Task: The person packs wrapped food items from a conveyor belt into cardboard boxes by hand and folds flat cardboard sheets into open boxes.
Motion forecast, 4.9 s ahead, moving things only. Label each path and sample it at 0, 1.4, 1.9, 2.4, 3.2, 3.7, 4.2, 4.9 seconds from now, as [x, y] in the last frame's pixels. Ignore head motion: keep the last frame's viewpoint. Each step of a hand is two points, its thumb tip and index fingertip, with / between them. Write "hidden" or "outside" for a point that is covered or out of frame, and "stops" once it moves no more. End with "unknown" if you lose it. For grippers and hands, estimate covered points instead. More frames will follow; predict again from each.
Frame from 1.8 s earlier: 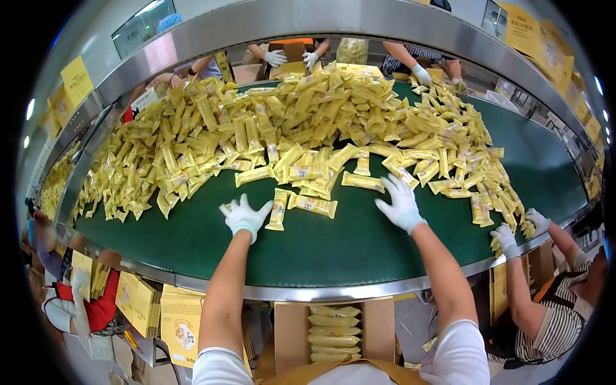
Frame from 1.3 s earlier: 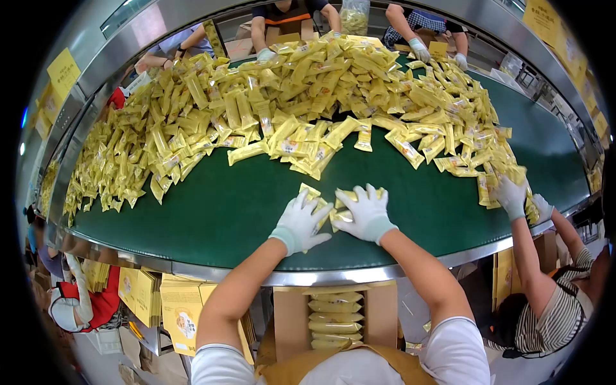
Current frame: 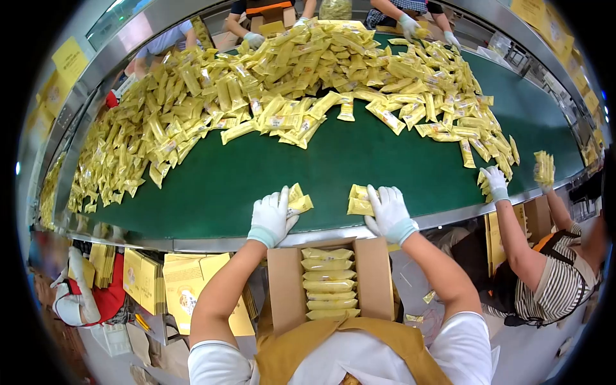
yellow cardboard box: [329, 284] [332, 280] [340, 266] [332, 161] hidden hidden hidden hidden
small bunch of yellow snack packs: [294, 202] [335, 289] hidden hidden hidden hidden hidden hidden
small bunch of yellow snack packs: [366, 201] [326, 262] hidden hidden hidden hidden hidden hidden
heap of yellow snack packs: hidden hidden hidden hidden [296, 95] [303, 123] [323, 133] [318, 168]
left hand: [294, 217]/[285, 188] [344, 324]/[349, 283] [277, 279]/[275, 266] [275, 197]/[251, 172] [238, 33]/[234, 22] [266, 104]/[254, 103] [305, 120]/[298, 120] [255, 231]/[256, 223]
right hand: [368, 217]/[373, 187] [341, 250]/[355, 241] [392, 242]/[392, 234] [428, 186]/[421, 173] [363, 7]/outside [395, 93]/[406, 95] [341, 118]/[342, 110] [393, 210]/[398, 211]

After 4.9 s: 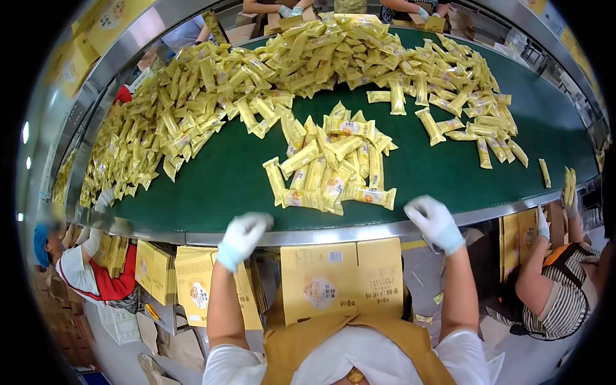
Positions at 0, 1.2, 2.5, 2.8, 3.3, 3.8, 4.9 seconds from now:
yellow cardboard box: [342, 281] [391, 285] [344, 284] [345, 288] [346, 285] [347, 282] [340, 292]
left hand: [267, 227]/[268, 219] [317, 352]/[344, 346] [357, 328]/[363, 275] [356, 322]/[367, 276] [356, 322]/[363, 277] [352, 317]/[364, 269] [316, 286]/[309, 288]
right hand: [407, 210]/[412, 211] [459, 261]/[462, 240] [362, 290]/[396, 234] [370, 312]/[375, 279] outside outside [356, 293]/[381, 258]

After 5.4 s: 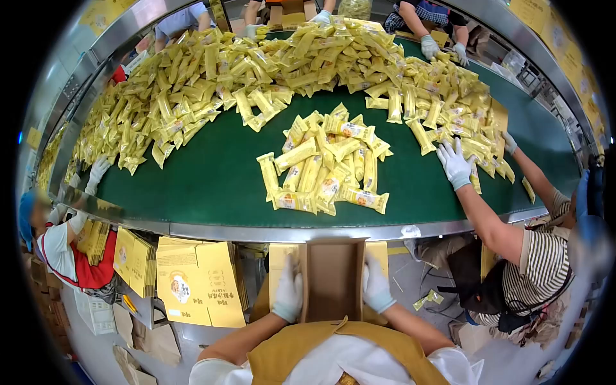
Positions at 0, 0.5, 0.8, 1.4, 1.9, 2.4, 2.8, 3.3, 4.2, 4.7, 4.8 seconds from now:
heap of yellow snack packs: [325, 162] [325, 144] [328, 149] [330, 141] stops
bunch of yellow snack packs: hidden hidden [290, 187] [283, 177] [295, 179] [324, 161] [301, 190] [288, 198] [267, 163] [242, 186] [243, 186]
bunch of yellow snack packs: hidden hidden [377, 189] [396, 213] [373, 173] [402, 185] [400, 182] [403, 194] [361, 192] [381, 200] [380, 200]
left hand: [299, 275]/[289, 255] [317, 189]/[316, 154] [296, 214]/[307, 184] [293, 189]/[281, 167] [306, 196]/[292, 178] [345, 180]/[331, 158] [293, 204]/[300, 183] [299, 226]/[282, 184] [287, 159]/[272, 155] [260, 202]/[233, 177] [260, 202]/[233, 174]
right hand: [363, 269]/[366, 253] [345, 190]/[347, 152] [366, 209]/[365, 183] [400, 226]/[401, 209] [358, 184]/[366, 172] [396, 201]/[408, 195] [407, 192]/[410, 185] [397, 212]/[420, 181] [360, 215]/[368, 184] [376, 221]/[384, 189] [376, 222]/[384, 186]

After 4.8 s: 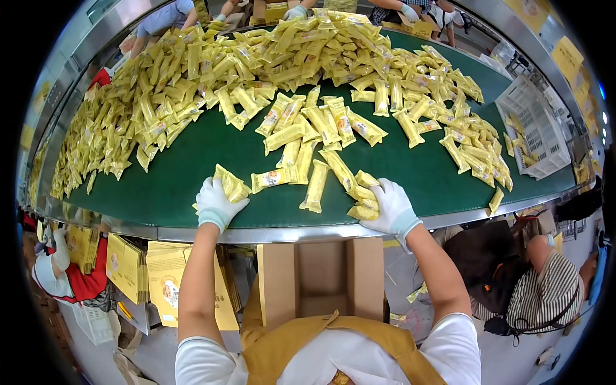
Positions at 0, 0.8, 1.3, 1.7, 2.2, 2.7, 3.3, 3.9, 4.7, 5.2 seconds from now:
bunch of yellow snack packs: [226, 188] [256, 236] [335, 280] [319, 268] [321, 260] stops
bunch of yellow snack packs: [368, 197] [323, 289] [317, 303] [315, 302] [314, 304] [321, 296] stops
bunch of yellow snack packs: hidden hidden hidden hidden hidden hidden [281, 180] [260, 203] [270, 167] [294, 187]
bunch of yellow snack packs: hidden hidden hidden hidden hidden hidden [346, 173] [376, 211] [301, 218] [360, 192]
left hand: [244, 203]/[216, 176] [254, 232]/[253, 195] [338, 294]/[343, 248] [333, 271]/[342, 248] [327, 275]/[337, 246] [285, 218]/[291, 207] [306, 184]/[303, 158] [262, 220]/[262, 194] [278, 178]/[269, 166] [291, 189]/[294, 184]
right hand: [364, 220]/[371, 183] [335, 304]/[321, 273] [316, 324]/[307, 302] [310, 322]/[312, 295] [320, 316]/[319, 297] [326, 304]/[327, 299] [327, 170]/[332, 143] [378, 223]/[382, 203] [312, 221]/[308, 206] [371, 198]/[366, 187]

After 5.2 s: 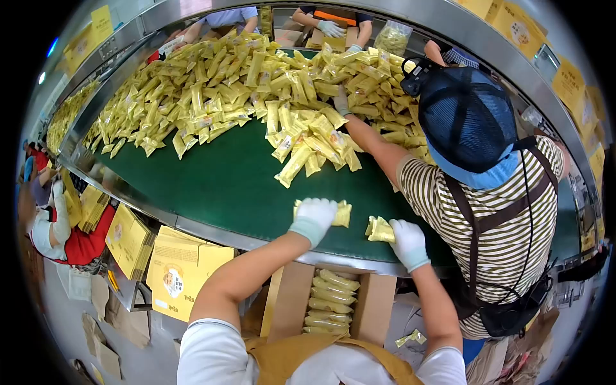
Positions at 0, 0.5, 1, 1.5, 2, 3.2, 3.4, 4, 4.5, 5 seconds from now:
bunch of yellow snack packs: [327, 213] [317, 212] [297, 166] [309, 207] [305, 217] [307, 212] [308, 211] [307, 211] [302, 209] [283, 243]
bunch of yellow snack packs: [383, 230] [379, 240] [323, 152] [345, 205] [334, 212] [373, 239] [373, 238] [371, 239] [415, 238] [335, 311]
left hand: [324, 214]/[327, 210] [320, 236]/[311, 195] [305, 183]/[292, 155] [305, 229]/[311, 198] [301, 238]/[306, 204] [310, 238]/[306, 201] [310, 238]/[306, 200] [311, 235]/[303, 200] [310, 229]/[288, 186] [252, 215]/[296, 216]
right hand: [391, 237]/[390, 226] [377, 264]/[391, 226] [310, 161]/[322, 137] [344, 222]/[348, 191] [331, 230]/[339, 209] [362, 255]/[382, 220] [364, 255]/[385, 218] [363, 261]/[383, 220] [432, 224]/[412, 220] [342, 334]/[335, 291]

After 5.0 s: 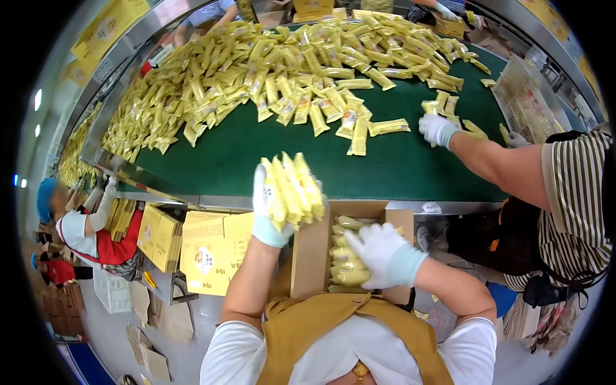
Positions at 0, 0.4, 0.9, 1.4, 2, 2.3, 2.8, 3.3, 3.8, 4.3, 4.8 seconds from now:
bunch of yellow snack packs: [292, 190] [352, 222] [359, 235] [355, 230] [355, 230] [355, 230] [355, 230] [355, 230] hidden hidden hidden
bunch of yellow snack packs: [354, 255] [345, 276] [346, 281] [353, 266] [353, 266] [353, 266] [353, 266] [353, 266] hidden hidden hidden
small bunch of yellow snack packs: hidden hidden hidden hidden [322, 142] [320, 152] [350, 182] [336, 169] [316, 166] [353, 245] hidden
small bunch of yellow snack packs: hidden hidden hidden [386, 120] [378, 153] [386, 183] [369, 157] [396, 167] [360, 246] [361, 263] hidden
left hand: [256, 166]/[299, 161] [358, 253]/[361, 206] [359, 250]/[368, 216] [341, 134]/[337, 133] [337, 169]/[340, 151] [324, 162]/[310, 141] [342, 192]/[344, 177] [333, 185]/[332, 154] [314, 193]/[303, 146] [350, 270]/[370, 245] [360, 290]/[370, 250]
right hand: [365, 280]/[351, 233] [345, 285]/[332, 260] [351, 286]/[348, 270] [376, 140]/[381, 126] [381, 185]/[365, 160] [397, 192]/[390, 168] [378, 168]/[380, 155] [398, 179]/[404, 153] [375, 264]/[371, 234] [366, 292]/[347, 285] [367, 215]/[370, 207]

